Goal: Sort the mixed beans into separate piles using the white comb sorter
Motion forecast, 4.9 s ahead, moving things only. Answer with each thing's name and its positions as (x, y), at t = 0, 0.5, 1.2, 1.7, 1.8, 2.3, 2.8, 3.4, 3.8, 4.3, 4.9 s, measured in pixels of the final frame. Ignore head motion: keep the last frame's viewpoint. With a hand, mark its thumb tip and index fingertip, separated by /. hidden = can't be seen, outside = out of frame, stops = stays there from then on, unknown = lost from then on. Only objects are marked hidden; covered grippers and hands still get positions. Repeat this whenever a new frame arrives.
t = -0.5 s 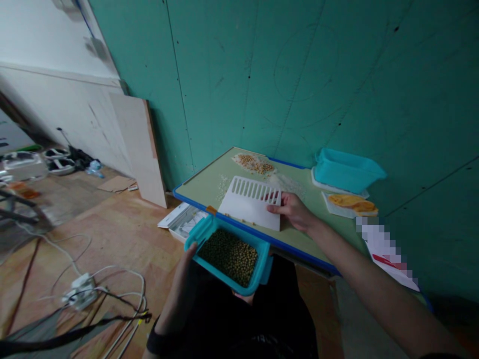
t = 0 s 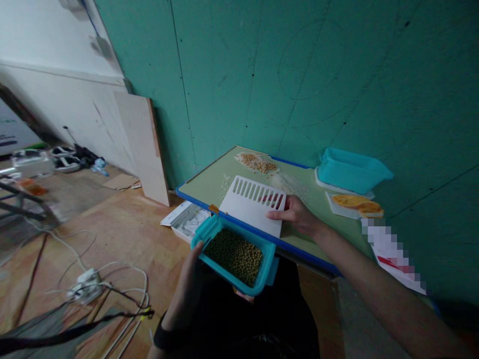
white slotted comb sorter: (254, 204) (262, 186) (251, 189) (249, 189) (251, 187) (246, 192) (243, 196) (252, 181) (248, 181) (238, 184) (239, 184)
teal container of green beans: (227, 253) (224, 252) (221, 254) (220, 255) (220, 255) (220, 254) (219, 254) (220, 253) (220, 254) (221, 254) (214, 251)
right hand: (266, 217)/(263, 209) (269, 195)/(271, 190) (261, 193)/(264, 191) (259, 193)/(262, 190) (260, 192)/(263, 189) (256, 195)/(258, 192) (255, 199)/(256, 196) (260, 185)/(264, 182) (255, 186)/(260, 183) (246, 189)/(250, 186) (247, 189)/(250, 184)

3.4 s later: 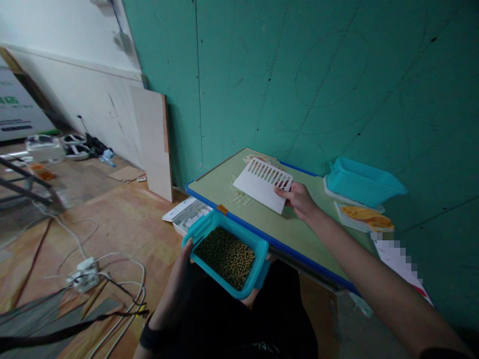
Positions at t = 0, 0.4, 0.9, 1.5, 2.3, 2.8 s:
white slotted comb sorter: (263, 184) (259, 184) (249, 186) (250, 186) (244, 188) (242, 189)
left hand: (196, 236)/(206, 231) (196, 236)/(204, 230) (195, 236)/(201, 234) (185, 233)/(196, 233) (186, 233)/(196, 231) (187, 232)/(196, 229)
right hand: (272, 189)/(275, 186) (266, 189)/(270, 187) (257, 191)/(260, 188) (258, 191)/(260, 187) (254, 192)/(255, 189) (252, 194)/(253, 191)

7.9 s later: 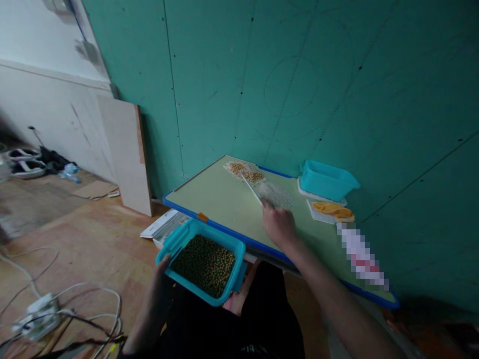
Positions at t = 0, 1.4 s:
white slotted comb sorter: (254, 191) (279, 218)
right hand: (267, 210)/(262, 203) (299, 232)/(284, 224)

